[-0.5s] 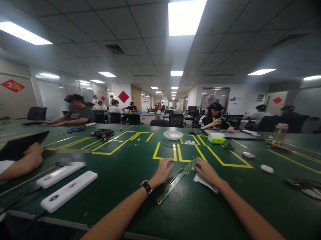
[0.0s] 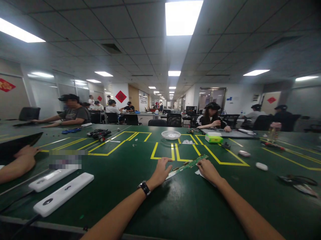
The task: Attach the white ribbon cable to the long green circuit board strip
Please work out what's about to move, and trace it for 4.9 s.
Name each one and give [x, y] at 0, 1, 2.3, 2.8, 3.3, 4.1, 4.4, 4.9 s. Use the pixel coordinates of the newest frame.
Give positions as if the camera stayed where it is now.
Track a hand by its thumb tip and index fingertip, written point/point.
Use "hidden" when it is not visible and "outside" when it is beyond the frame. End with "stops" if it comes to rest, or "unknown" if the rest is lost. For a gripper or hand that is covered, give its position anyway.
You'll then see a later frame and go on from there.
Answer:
long green circuit board strip: [183, 168] [176, 165] [175, 166] [174, 166] [172, 179] [166, 180] stops
white ribbon cable: [199, 173] [192, 175] [193, 176] [191, 179] [191, 179] [185, 183] [181, 179] [187, 193]
left hand: [171, 166]/[173, 162] [172, 167]/[175, 164] [167, 163]/[170, 162] [171, 173]/[174, 169] [173, 169]/[172, 164] [173, 176]/[174, 160] [171, 169]/[167, 160] [175, 164]/[174, 164]
right hand: [199, 165]/[198, 166] [191, 167]/[189, 165] [189, 168]/[188, 164] [187, 171]/[184, 167] [188, 169]/[188, 164] [182, 176]/[178, 164] [179, 173]/[182, 170] [178, 174]/[178, 173]

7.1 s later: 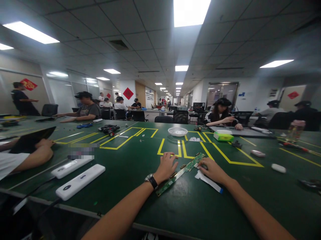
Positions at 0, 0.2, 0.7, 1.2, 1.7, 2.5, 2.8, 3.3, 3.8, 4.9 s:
long green circuit board strip: [181, 173] [181, 171] [180, 169] [179, 170] [175, 174] [178, 169] [173, 175] [176, 172] [175, 170] [170, 176]
white ribbon cable: [207, 180] [207, 178] [203, 179] [201, 179] [199, 181] [201, 178] [196, 184] [199, 181] [197, 181] [193, 187]
left hand: [178, 163]/[179, 159] [177, 163]/[179, 160] [177, 164]/[179, 160] [176, 161]/[178, 159] [175, 161]/[177, 159] [174, 159]/[176, 158] [175, 160]/[176, 158] [173, 163]/[175, 160] [179, 175]/[183, 171] [179, 159]/[179, 162]
right hand: [200, 166]/[199, 167] [200, 167]/[198, 166] [197, 166]/[194, 166] [196, 167]/[192, 166] [193, 169]/[188, 168] [196, 166]/[192, 166] [189, 173]/[184, 172] [192, 169]/[188, 169] [190, 171]/[187, 165] [185, 166]/[186, 171]

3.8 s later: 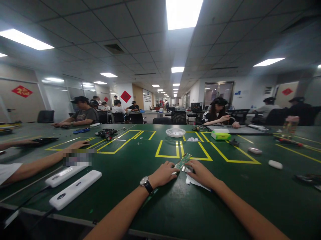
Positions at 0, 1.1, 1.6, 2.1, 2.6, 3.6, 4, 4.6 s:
long green circuit board strip: [173, 173] [168, 179] [171, 180] [172, 181] [176, 178] [179, 176] [181, 171] [177, 173]
white ribbon cable: [195, 183] [192, 189] [192, 189] [198, 187] [199, 191] [202, 182] [204, 178] [193, 175]
left hand: [177, 177]/[182, 173] [177, 161]/[176, 164] [181, 163]/[180, 165] [182, 166]/[183, 166] [184, 171]/[187, 167] [174, 163]/[175, 162] [172, 162]/[174, 160] [171, 162]/[174, 161]
right hand: [189, 173]/[185, 166] [183, 168]/[184, 172] [184, 166]/[187, 170] [184, 167]/[188, 170] [186, 169]/[187, 173] [194, 169]/[193, 170] [197, 166]/[196, 166] [192, 170]/[188, 166]

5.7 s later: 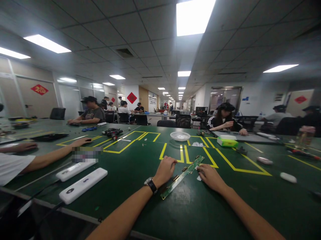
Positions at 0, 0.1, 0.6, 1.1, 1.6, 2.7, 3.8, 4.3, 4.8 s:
long green circuit board strip: [183, 176] [181, 179] [180, 180] [182, 181] [182, 181] [174, 182] [171, 185] stops
white ribbon cable: [200, 178] [198, 181] [194, 181] [198, 180] [197, 180] [193, 185] [190, 186] [195, 199] [194, 198]
left hand: [174, 164]/[178, 165] [174, 164]/[178, 165] [175, 164]/[178, 165] [174, 164]/[177, 164] [175, 167]/[177, 165] [176, 168]/[177, 165] [179, 177]/[182, 164] [177, 171]/[181, 165] [183, 165]/[184, 166]
right hand: [199, 172]/[196, 170] [198, 175]/[193, 172] [194, 176]/[189, 173] [197, 174]/[192, 171] [197, 175]/[191, 172] [192, 178]/[185, 175] [190, 180]/[184, 175] [187, 175]/[187, 177] [186, 172]/[190, 178]

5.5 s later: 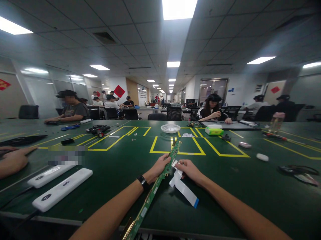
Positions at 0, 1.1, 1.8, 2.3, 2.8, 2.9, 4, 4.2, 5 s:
long green circuit board strip: [161, 177] [165, 176] [173, 171] [176, 167] [175, 165] [174, 165] [170, 171] [172, 168] [176, 167]
white ribbon cable: [183, 188] [188, 186] [194, 173] [191, 169] [189, 166] [188, 166] [185, 171] [186, 168] [189, 167]
left hand: [173, 157]/[174, 157] [175, 162]/[176, 164] [165, 153]/[166, 153] [167, 156]/[168, 155] [168, 158]/[168, 155] [168, 158]/[168, 155] [167, 156]/[168, 155] [165, 154]/[166, 153] [166, 155]/[168, 156]
right hand: [175, 164]/[179, 169] [176, 166]/[178, 172] [187, 160]/[189, 162] [190, 160]/[190, 161] [188, 161]/[186, 159] [187, 162]/[185, 159] [183, 165]/[180, 162] [185, 163]/[182, 160] [188, 162]/[185, 159]

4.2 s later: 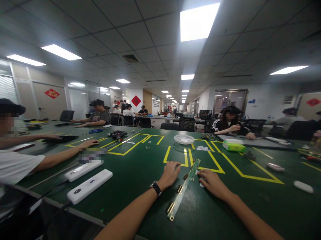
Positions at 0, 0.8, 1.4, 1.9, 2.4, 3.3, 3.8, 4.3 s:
long green circuit board strip: [187, 183] [190, 182] [190, 183] [189, 185] [190, 190] [184, 187] [187, 184] [186, 183]
left hand: [180, 166]/[181, 166] [181, 168]/[183, 169] [181, 169]/[182, 168] [180, 168]/[181, 168] [180, 169]/[181, 169] [180, 173]/[182, 171] stops

